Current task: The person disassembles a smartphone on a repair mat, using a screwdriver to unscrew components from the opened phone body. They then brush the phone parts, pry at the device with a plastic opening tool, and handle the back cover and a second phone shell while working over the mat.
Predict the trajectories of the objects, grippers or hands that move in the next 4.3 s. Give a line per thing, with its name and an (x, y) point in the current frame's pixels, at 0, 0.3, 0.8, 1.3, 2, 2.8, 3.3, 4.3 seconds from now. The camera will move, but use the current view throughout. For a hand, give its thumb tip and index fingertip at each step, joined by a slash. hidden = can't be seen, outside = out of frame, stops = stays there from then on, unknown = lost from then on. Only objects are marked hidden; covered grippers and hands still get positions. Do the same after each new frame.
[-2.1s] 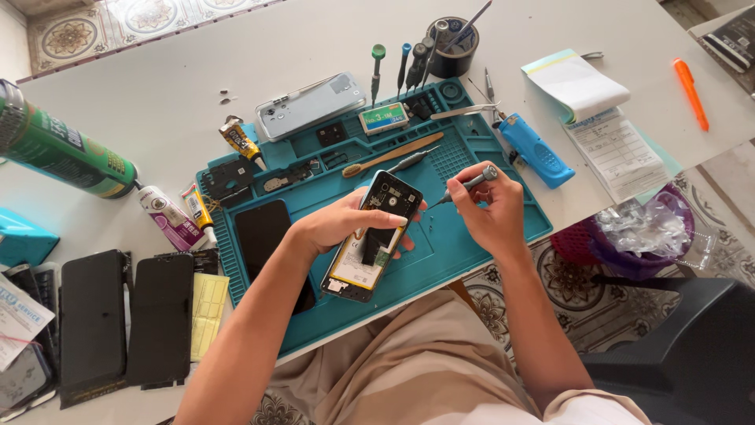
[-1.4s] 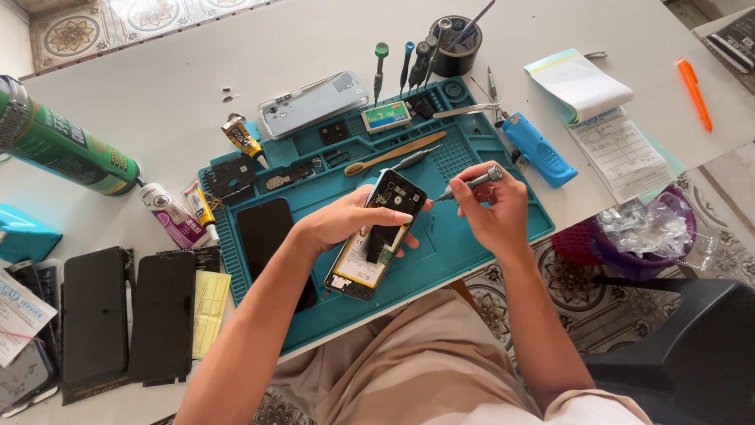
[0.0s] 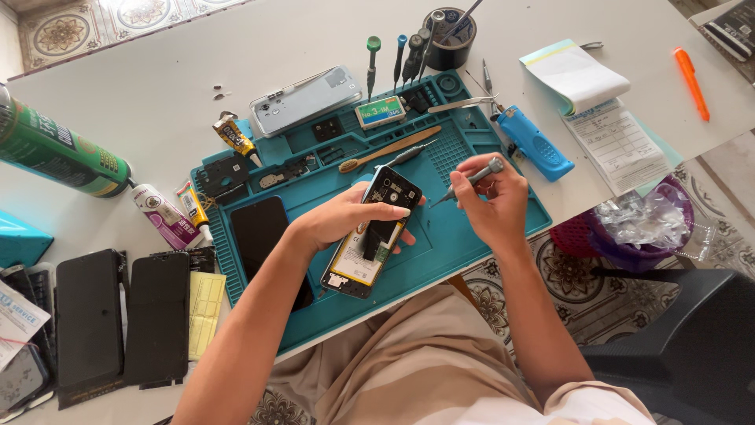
left hand: (403, 213)/(421, 203) (401, 209)/(423, 182) (400, 212)/(423, 184) (400, 214)/(423, 185) (400, 215)/(423, 186) (403, 220)/(425, 190) stops
right hand: (455, 172)/(461, 169) (459, 170)/(484, 149) (455, 172)/(479, 151) (457, 168)/(480, 151) (457, 169)/(481, 151) (465, 168)/(494, 142) stops

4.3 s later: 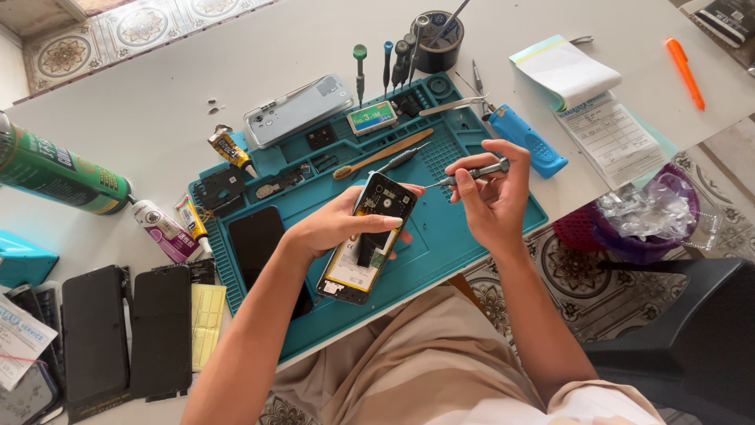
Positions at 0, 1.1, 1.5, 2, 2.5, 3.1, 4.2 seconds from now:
opened smartphone with exposed battery: (368, 238) (367, 242) (368, 245) (367, 246) (367, 247) (367, 247) (363, 217)
gray precision screwdriver: (468, 175) (456, 183) (447, 192) (447, 194) (446, 194) (445, 195) (454, 174)
left hand: (397, 223)/(418, 195) (389, 180)/(410, 195) (394, 186)/(403, 205) (389, 183)/(387, 212) (391, 184)/(389, 214) (391, 184)/(388, 215) (326, 148)/(379, 139)
right hand: (459, 171)/(486, 143) (448, 189)/(475, 160) (439, 197)/(464, 167) (440, 197)/(467, 170) (438, 199)/(463, 171) (437, 200)/(461, 171) (450, 182)/(504, 142)

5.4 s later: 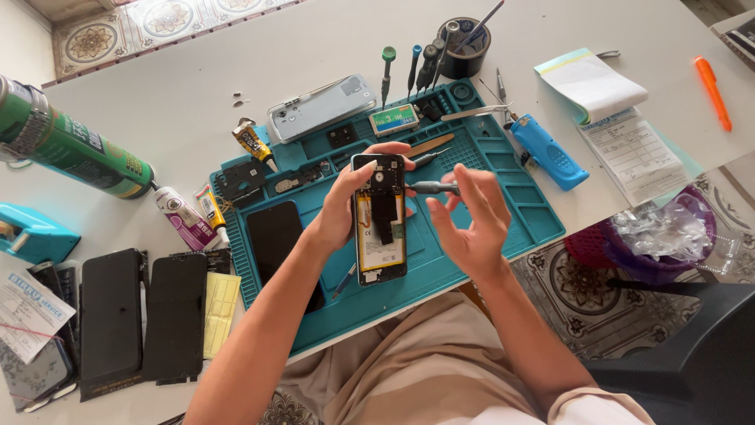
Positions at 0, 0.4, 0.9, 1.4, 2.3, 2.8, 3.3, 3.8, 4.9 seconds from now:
gray precision screwdriver: (439, 188) (439, 181) (439, 197) (443, 206) (447, 203) (444, 201) (444, 202) (443, 202) (492, 173)
left hand: (367, 166)/(405, 148) (386, 168)/(416, 167) (393, 167)/(415, 169) stops
right hand: (431, 197)/(457, 163) (429, 193)/(454, 162) (431, 206)/(442, 181) (423, 214)/(436, 204) (430, 217)/(437, 193) (435, 219)/(436, 182) (429, 213)/(437, 191) (428, 202)/(444, 205) (477, 179)/(481, 165)

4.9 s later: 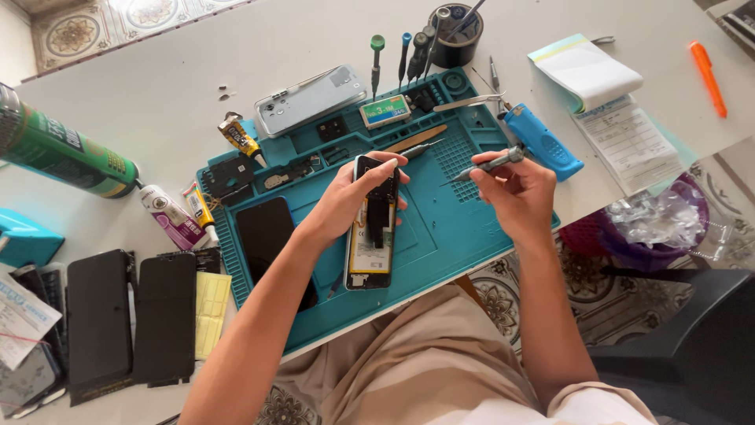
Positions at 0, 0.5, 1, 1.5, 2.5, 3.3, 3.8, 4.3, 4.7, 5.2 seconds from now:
opened smartphone with exposed battery: (373, 223) (375, 222) (373, 224) (374, 227) (386, 231) stops
gray precision screwdriver: (486, 165) (466, 174) (448, 161) (410, 171) (457, 152) (457, 155) (448, 157) (440, 159) (413, 185) (400, 186)
left hand: (389, 164)/(404, 164) (392, 162)/(407, 164) (351, 136)/(396, 146) (340, 138)/(404, 156) (395, 167)/(395, 184) (385, 157)/(389, 185) (384, 158)/(387, 187) (372, 154)/(404, 170) (342, 148)/(411, 158) (345, 145)/(404, 154)
right hand: (472, 171)/(475, 158) (460, 179)/(460, 157) (445, 168)/(489, 136) (403, 178)/(444, 150) (453, 155)/(501, 141) (454, 158)/(503, 144) (442, 159)/(489, 147) (429, 167)/(482, 140) (405, 194)/(446, 170) (399, 196)/(426, 167)

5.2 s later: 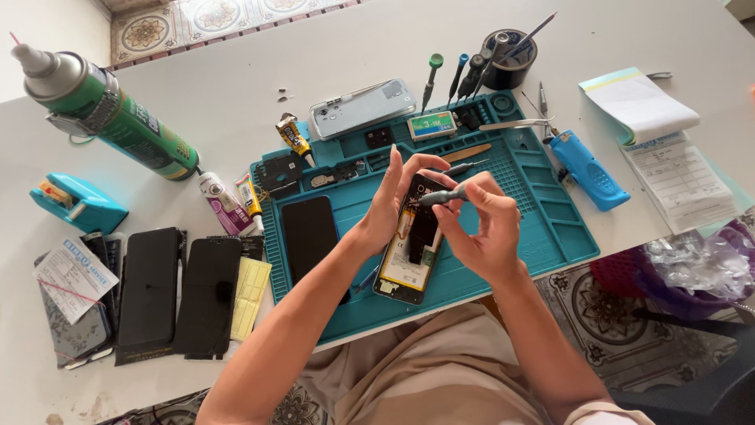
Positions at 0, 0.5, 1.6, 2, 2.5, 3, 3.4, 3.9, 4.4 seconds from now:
opened smartphone with exposed battery: (415, 240) (414, 241) (412, 240) (412, 240) (405, 220) (397, 214) (398, 215) (404, 221) (406, 223)
gray precision screwdriver: (440, 196) (437, 198) (430, 198) (427, 197) (513, 176) (483, 201) (480, 202) (507, 183) (494, 190)
left hand: (391, 151)/(445, 167) (392, 150)/(444, 169) (394, 149)/(442, 169) (393, 149)/(441, 167) (380, 142)/(418, 128) (373, 136)/(431, 155) (383, 140)/(429, 148) (392, 145)/(447, 158) (377, 144)/(456, 161)
right hand: (437, 206)/(468, 180) (422, 204)/(452, 181) (423, 206)/(444, 186) (426, 209)/(444, 192) (505, 180)/(538, 148) (478, 203)/(493, 169) (475, 206)/(486, 171) (502, 190)/(552, 178) (491, 196)/(550, 196)

